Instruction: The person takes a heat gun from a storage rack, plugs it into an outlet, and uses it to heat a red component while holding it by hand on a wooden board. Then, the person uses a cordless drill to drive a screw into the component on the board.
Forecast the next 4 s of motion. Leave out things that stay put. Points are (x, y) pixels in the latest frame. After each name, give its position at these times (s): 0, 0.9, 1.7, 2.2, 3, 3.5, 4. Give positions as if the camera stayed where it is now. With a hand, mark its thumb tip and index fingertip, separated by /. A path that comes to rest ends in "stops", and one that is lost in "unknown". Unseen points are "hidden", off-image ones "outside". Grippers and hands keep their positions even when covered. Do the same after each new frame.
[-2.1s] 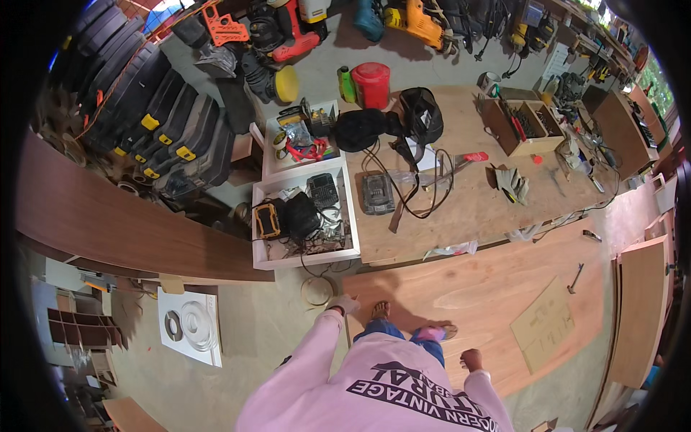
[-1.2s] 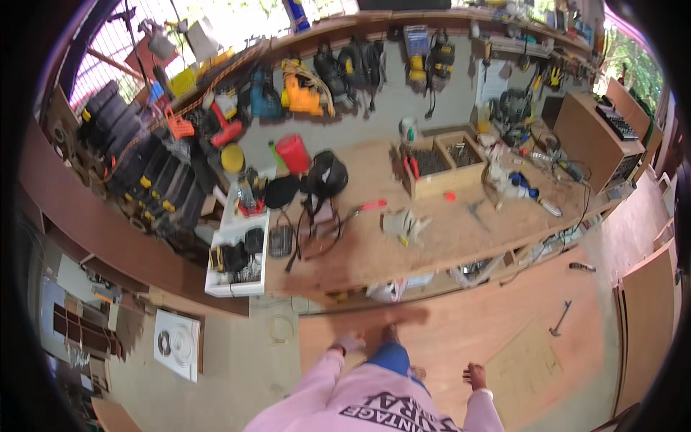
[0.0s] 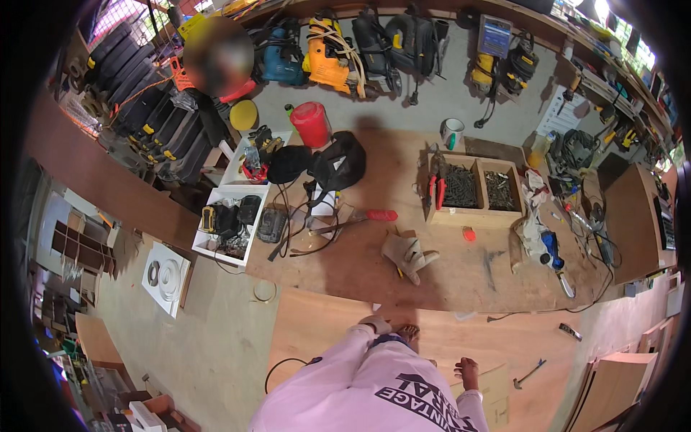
orange jigsaw with wrapped cord: (328, 60) (328, 60) (328, 60) (328, 60) (328, 60) (365, 67) (370, 58)
left hand: (391, 328)/(384, 323) (389, 339)/(377, 332) (354, 378)/(350, 370) (347, 370)/(347, 364) (274, 340)/(278, 339) (298, 340)/(303, 341) (300, 346)/(305, 352)
right hand: (466, 357)/(462, 359) (469, 374)/(465, 374) (464, 371)/(460, 374) (433, 386)/(430, 385) (322, 109)/(293, 118) (391, 85)/(369, 77) (387, 75)/(374, 72)

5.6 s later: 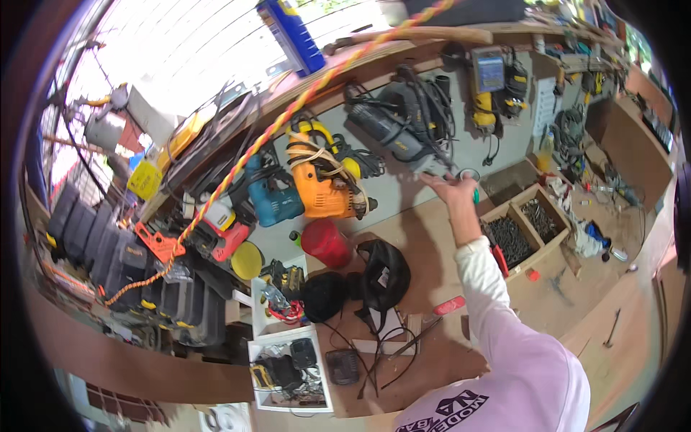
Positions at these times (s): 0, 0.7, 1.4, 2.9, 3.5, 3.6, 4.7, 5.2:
yellow heat gun with black cord: (345, 164) (345, 164) (345, 164) (335, 162) (303, 321) (296, 333) (301, 345) (326, 351)
orange jigsaw with wrapped cord: (321, 186) (321, 186) (326, 182) (534, 358) (407, 226) (372, 200) (327, 170) (328, 168)
flat red plastic piece: hidden hidden (325, 228) (323, 136) (250, 311) (237, 331) (251, 350) (260, 354)
dark gray angle grinder: (387, 130) (383, 140) (379, 145) stops
left hand: (354, 374)/(359, 368) (338, 367)/(342, 359) (329, 239)/(333, 232) (312, 155)/(313, 149) (240, 321)/(241, 296) (231, 339)/(232, 314) (269, 355)/(274, 336) (255, 363)/(250, 339)
right hand: (467, 174)/(444, 167) (436, 186)/(416, 171) (313, 173)/(334, 143) (589, 354)/(568, 312) (370, 202)/(394, 187) (338, 175)/(362, 162) (300, 144)/(324, 131) (378, 341)/(348, 293)

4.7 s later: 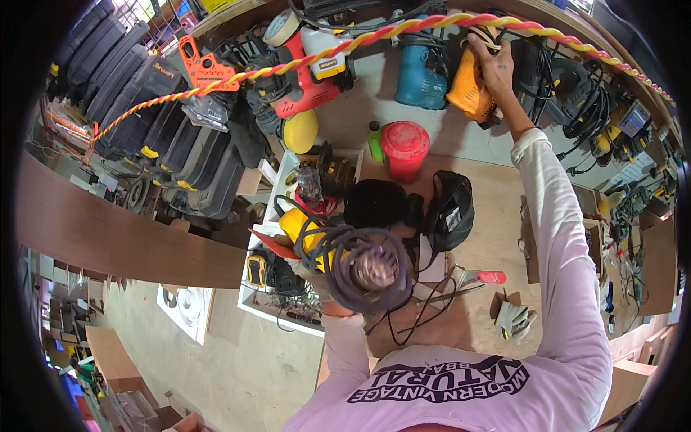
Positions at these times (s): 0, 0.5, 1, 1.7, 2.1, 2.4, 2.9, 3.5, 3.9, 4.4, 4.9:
yellow heat gun with black cord: (335, 254) (379, 272) (433, 322) (493, 407) outside outside (577, 423) (584, 427) (589, 428) (601, 409) (600, 415)
orange jigsaw with wrapped cord: (473, 80) (487, 79) stops
flat red plastic piece: (274, 244) (303, 264) (410, 307) outside outside outside hidden hidden hidden hidden hidden
left hand: (297, 257)/(311, 234) (292, 272)/(292, 234) (383, 306)/(401, 271) (529, 421)/(532, 412) outside outside (626, 400)/(616, 412) unknown
right hand: (468, 38)/(487, 43) (525, 308)/(484, 230) (524, 358)/(538, 348) outside/(525, 420) outside outside unknown

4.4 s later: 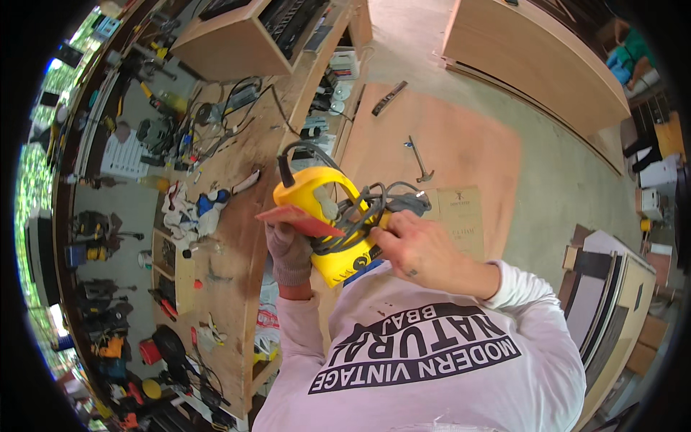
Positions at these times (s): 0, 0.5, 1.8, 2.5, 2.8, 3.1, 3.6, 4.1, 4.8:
yellow heat gun with black cord: (335, 227) (346, 222) (208, 206) (164, 209) (169, 204) (156, 217) (174, 210) (179, 205) (201, 207)
flat red plastic piece: (300, 221) (323, 213) (200, 303) stops
left hand: (275, 231)/(290, 207) (312, 218)/(330, 195) (201, 297)/(204, 302) (171, 224)/(173, 208) (176, 232)/(175, 207) (167, 239)/(171, 218) (194, 227)/(199, 210) (198, 230)/(201, 212) (215, 241)/(207, 212)
right hand: (389, 251)/(384, 238) (402, 246)/(396, 220) (224, 209)/(208, 205) (196, 227)/(176, 233) (189, 188)/(170, 182) (170, 217)/(160, 212) (179, 272)/(160, 257) (189, 218)/(185, 213) (206, 218)/(215, 217)

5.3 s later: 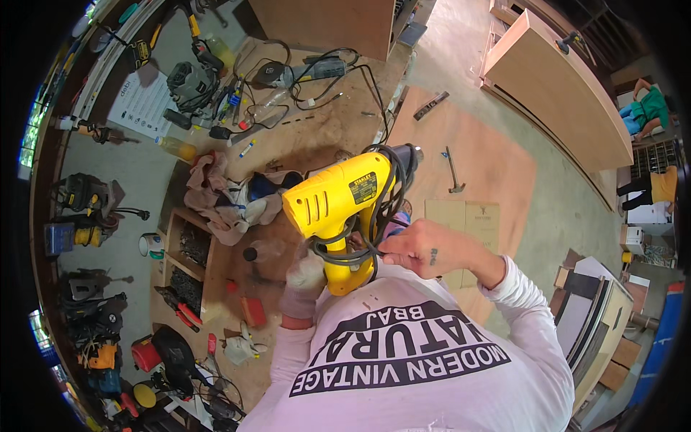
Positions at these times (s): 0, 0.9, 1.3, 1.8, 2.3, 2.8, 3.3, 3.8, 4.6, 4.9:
yellow heat gun with black cord: (343, 205) (334, 209) (300, 219) (338, 132) (383, 153) (393, 97) (397, 110) (403, 122) (389, 110) (380, 141)
left hand: (332, 253)/(334, 218) (333, 251)/(326, 217) (298, 254)/(303, 223) (343, 191)/(346, 159) (360, 191)/(358, 112) (388, 109)/(374, 67) (415, 151)/(367, 61) (404, 155)/(377, 72) (314, 121)/(344, 74) (323, 114)/(351, 96)
right hand: (387, 263)/(385, 256) (365, 283)/(375, 277) (461, 181)/(452, 187) (432, 176)/(382, 169) (445, 203)/(431, 183) (432, 178)/(442, 161) (415, 176)/(419, 187) (414, 183)/(405, 167) (477, 120)/(446, 121) (455, 101)/(448, 116)

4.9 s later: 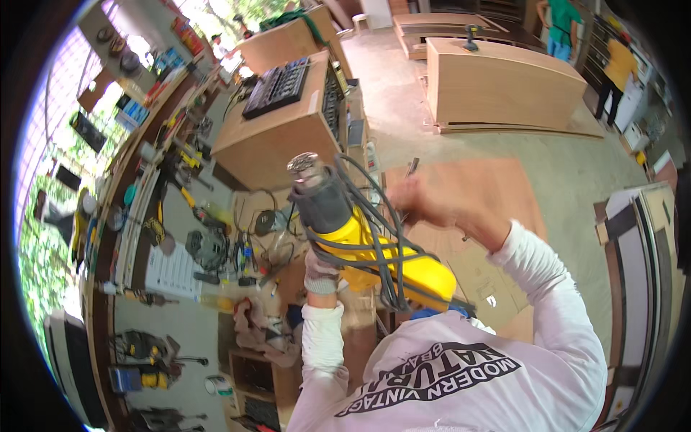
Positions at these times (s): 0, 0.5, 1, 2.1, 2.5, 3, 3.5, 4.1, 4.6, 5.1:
yellow heat gun with black cord: (362, 246) (381, 248) (401, 251) (370, 196) (366, 237) (361, 227) (397, 259) (325, 262) (319, 271) (319, 271)
left hand: (319, 243)/(331, 221) (354, 251)/(364, 227) (402, 240)/(419, 200) (381, 206)/(355, 150) (373, 264)/(369, 216) (343, 233)/(341, 193) (395, 261)/(390, 207) (312, 253)/(313, 251) (424, 244)/(439, 238) (295, 207)/(300, 208)
right hand: (388, 195)/(390, 207) (429, 154)/(439, 156) (492, 63)/(491, 66) (447, 272)/(436, 257) (607, 182)/(593, 184) (439, 262)/(438, 222) (470, 126)/(462, 122) (527, 228)/(529, 230) (459, 235)/(461, 231) (552, 177)/(554, 181)

